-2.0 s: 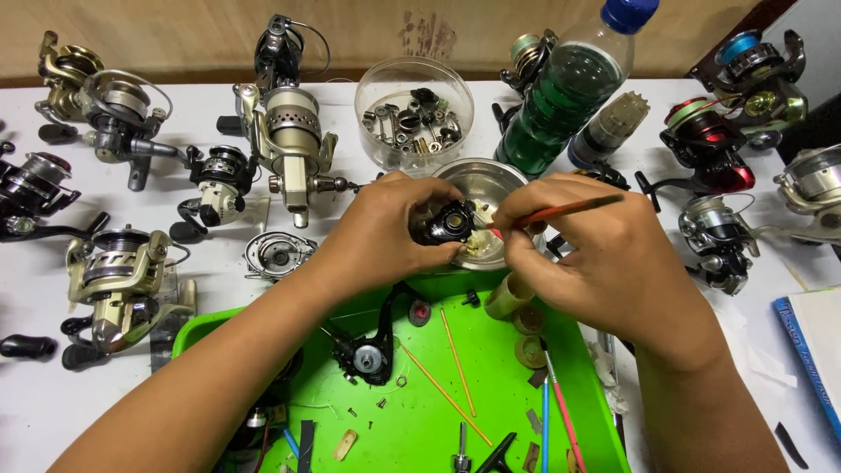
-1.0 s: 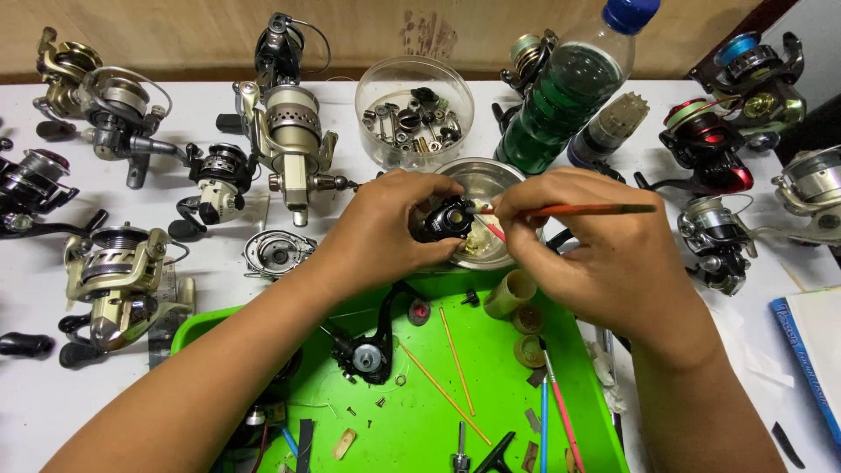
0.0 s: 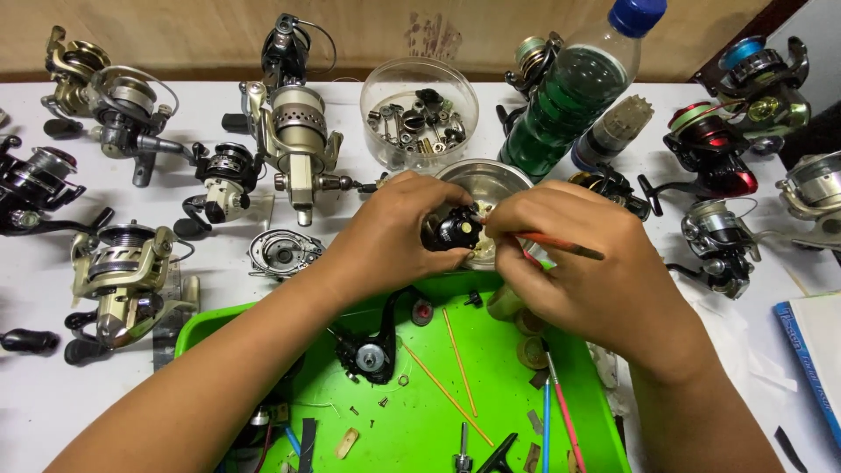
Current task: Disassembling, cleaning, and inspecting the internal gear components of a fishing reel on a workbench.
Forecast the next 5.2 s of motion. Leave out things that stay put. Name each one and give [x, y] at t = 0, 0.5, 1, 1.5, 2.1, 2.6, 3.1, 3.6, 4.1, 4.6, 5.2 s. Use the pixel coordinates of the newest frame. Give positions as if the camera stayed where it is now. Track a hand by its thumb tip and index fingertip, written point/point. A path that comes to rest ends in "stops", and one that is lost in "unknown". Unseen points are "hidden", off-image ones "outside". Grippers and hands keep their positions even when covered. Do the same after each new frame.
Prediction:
black reel side cover: [453, 230] [453, 212] [457, 213] [458, 220] [460, 210] [465, 208] [467, 210] [466, 212] [464, 212] [460, 215] [457, 213]
long red-orange paintbrush: [544, 240] [634, 189] [643, 204] [599, 211] [625, 198] [634, 173] [642, 169] [638, 173] [659, 173] [620, 186] [604, 196]
left hand: [465, 254]/[466, 207] [455, 237]/[468, 184] [460, 242]/[474, 170] [465, 245]/[476, 188] [455, 244]/[470, 161] [458, 247]/[467, 143] [459, 247]/[467, 144] [459, 248]/[467, 147] [460, 247]/[472, 162] [460, 242]/[470, 189] [462, 238]/[467, 170]
right hand: [501, 231]/[493, 240] [572, 197]/[558, 192] [569, 215]/[557, 213] [527, 217]/[527, 215] [543, 204]/[536, 199] [557, 190]/[544, 182] [562, 182]/[552, 175] [556, 188]/[550, 180] [570, 195]/[564, 187] [551, 213]/[538, 209] [531, 204]/[525, 201]

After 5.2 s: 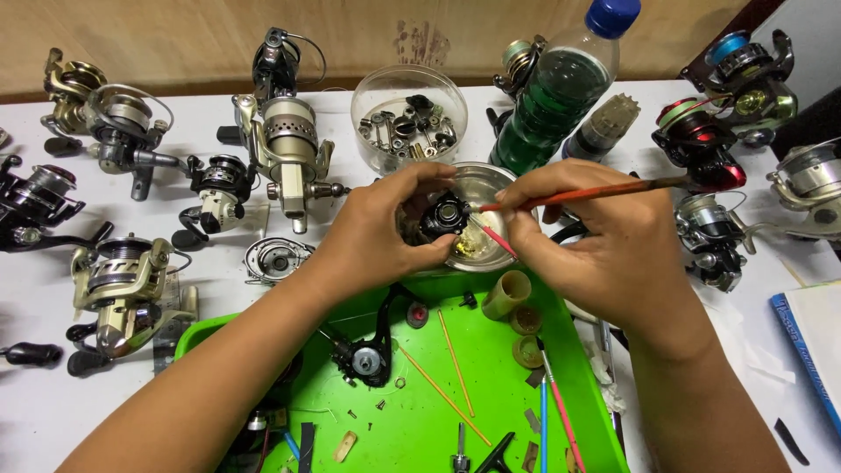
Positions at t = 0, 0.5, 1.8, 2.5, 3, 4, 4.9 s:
long red-orange paintbrush: [582, 194] [568, 206] [536, 190] [526, 190] [520, 188] [608, 144] [571, 189]
left hand: [452, 240]/[453, 173] [450, 243]/[452, 159] [455, 242]/[452, 165] [456, 243]/[453, 165] [456, 242]/[453, 164] [455, 251]/[443, 132] [460, 253]/[416, 115]
right hand: [513, 204]/[506, 202] [506, 210]/[503, 207] [482, 226]/[491, 205] [475, 220]/[490, 211] [482, 223]/[482, 201] [540, 174]/[544, 150] [503, 204]/[491, 191]

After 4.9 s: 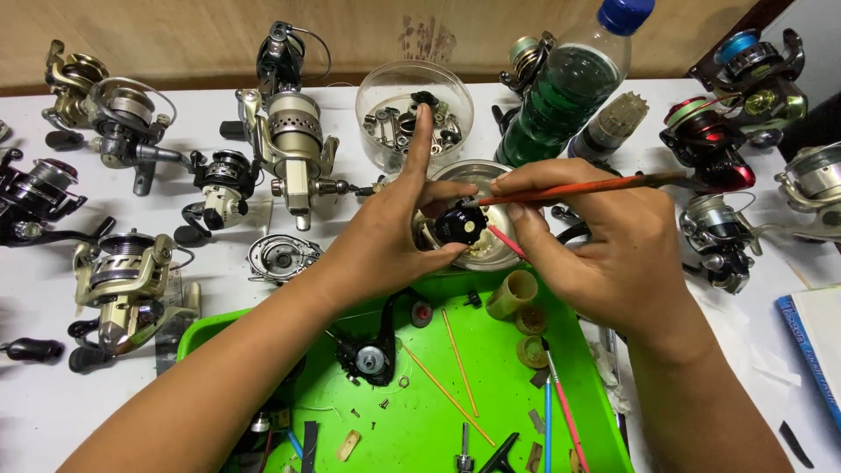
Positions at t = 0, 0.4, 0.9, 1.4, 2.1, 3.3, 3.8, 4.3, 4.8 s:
black reel side cover: [461, 223] [461, 227] [463, 230] [465, 232] [467, 233] [458, 212] [436, 179] [429, 176] [433, 182]
long red-orange paintbrush: [582, 188] [556, 198] [572, 177] [567, 172] [571, 158] [677, 160] [527, 167] [520, 172] [541, 225]
left hand: [465, 252]/[424, 111] [468, 258]/[433, 117] [468, 261]/[435, 118] [469, 263]/[435, 121] [472, 265]/[437, 123] [467, 241]/[458, 133] [422, 175]/[444, 150] [413, 166]/[432, 147] [421, 181]/[431, 158]
right hand: [512, 202]/[500, 189] [490, 212]/[504, 198] [511, 204]/[504, 161] [493, 197]/[508, 181] [502, 196]/[503, 159] [566, 176]/[555, 173] [504, 188]/[503, 183] [504, 182]/[506, 164] [568, 214]/[582, 166]

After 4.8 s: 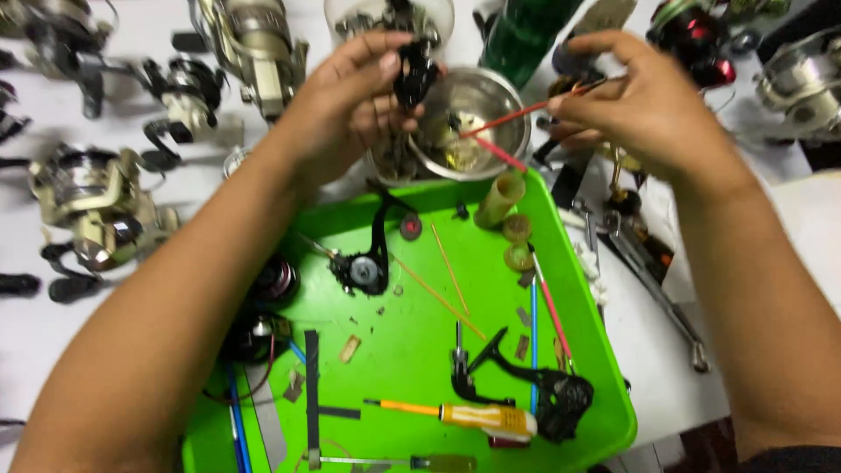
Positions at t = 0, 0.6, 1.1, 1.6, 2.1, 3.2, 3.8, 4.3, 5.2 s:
black reel side cover: [414, 74] [416, 70] [415, 73] [421, 76] [427, 87] [425, 70] [436, 64] [436, 103] [434, 99]
long red-orange paintbrush: [528, 109] [510, 122] [510, 122] [510, 122] [510, 122] [510, 122] hidden hidden hidden
crumpled stained white tissue: [582, 256] [582, 256] [652, 232] outside [460, 45] [491, 37] [488, 62] [464, 57] [464, 50]
left hand: [401, 69]/[409, 47] [398, 65]/[412, 43] [399, 69]/[406, 44] [405, 73]/[419, 52] [414, 79]/[423, 49] [420, 75]/[421, 32] [431, 93]/[428, 50] [429, 91]/[429, 52] [418, 95]/[431, 64]
right hand: [553, 107]/[567, 56] [597, 292]/[570, 240] [675, 224]/[655, 208] [511, 35]/[548, 19] [455, 75]/[439, 45] [454, 66]/[475, 33] [457, 88]/[452, 63] [459, 81]/[438, 74] [490, 94]/[449, 69]

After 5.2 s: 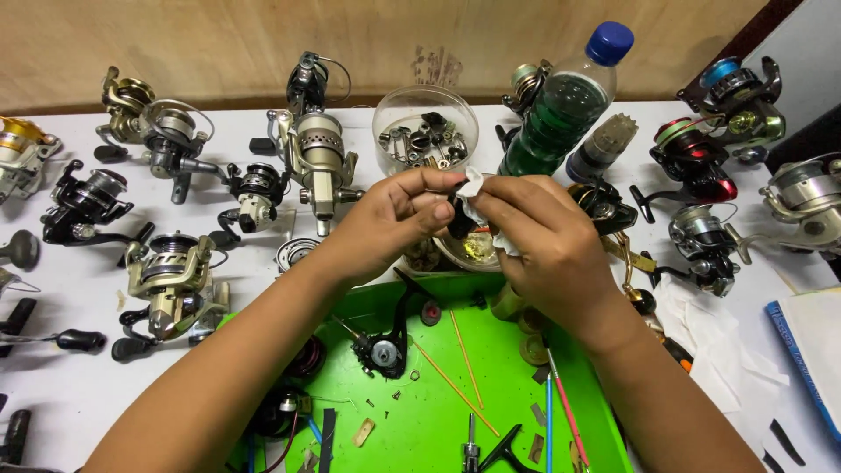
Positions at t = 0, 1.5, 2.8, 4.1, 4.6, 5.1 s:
black reel side cover: [459, 214] [456, 185] [454, 188] [475, 210] stops
crumpled stained white tissue: [478, 204] [482, 230] [492, 223] [533, 218] [514, 212] [544, 206]
left hand: [445, 213]/[457, 186] [451, 205]/[446, 172] [450, 213]/[446, 170] [464, 242]/[462, 198] [476, 241]/[474, 189] [474, 247]/[473, 159]
right hand: [504, 218]/[470, 202] [475, 214]/[471, 210] [470, 236]/[463, 217] [505, 205]/[510, 189] [490, 201]/[497, 199] [512, 192]/[516, 178]

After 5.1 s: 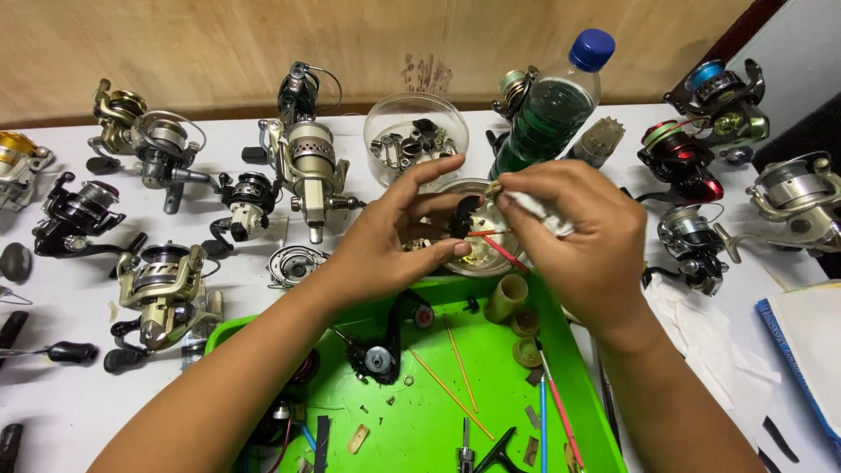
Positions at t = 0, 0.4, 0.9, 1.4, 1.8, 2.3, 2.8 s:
black reel side cover: [463, 217] [461, 231] [466, 227] [471, 230] [468, 247] [476, 224] [460, 217]
crumpled stained white tissue: [531, 208] [485, 217] [524, 209] [522, 211] [485, 250] [524, 218] [503, 228]
left hand: [463, 249]/[462, 163] [464, 255]/[474, 179] [460, 256]/[473, 167] [461, 256]/[476, 173] [466, 263]/[481, 184] [457, 245]/[473, 189] [462, 247]/[474, 186]
right hand: [500, 194]/[503, 181] [500, 221]/[472, 208] [502, 198]/[495, 190] [522, 208]/[499, 193] [489, 251]/[461, 235] [499, 213]/[495, 200] [482, 211]/[482, 203]

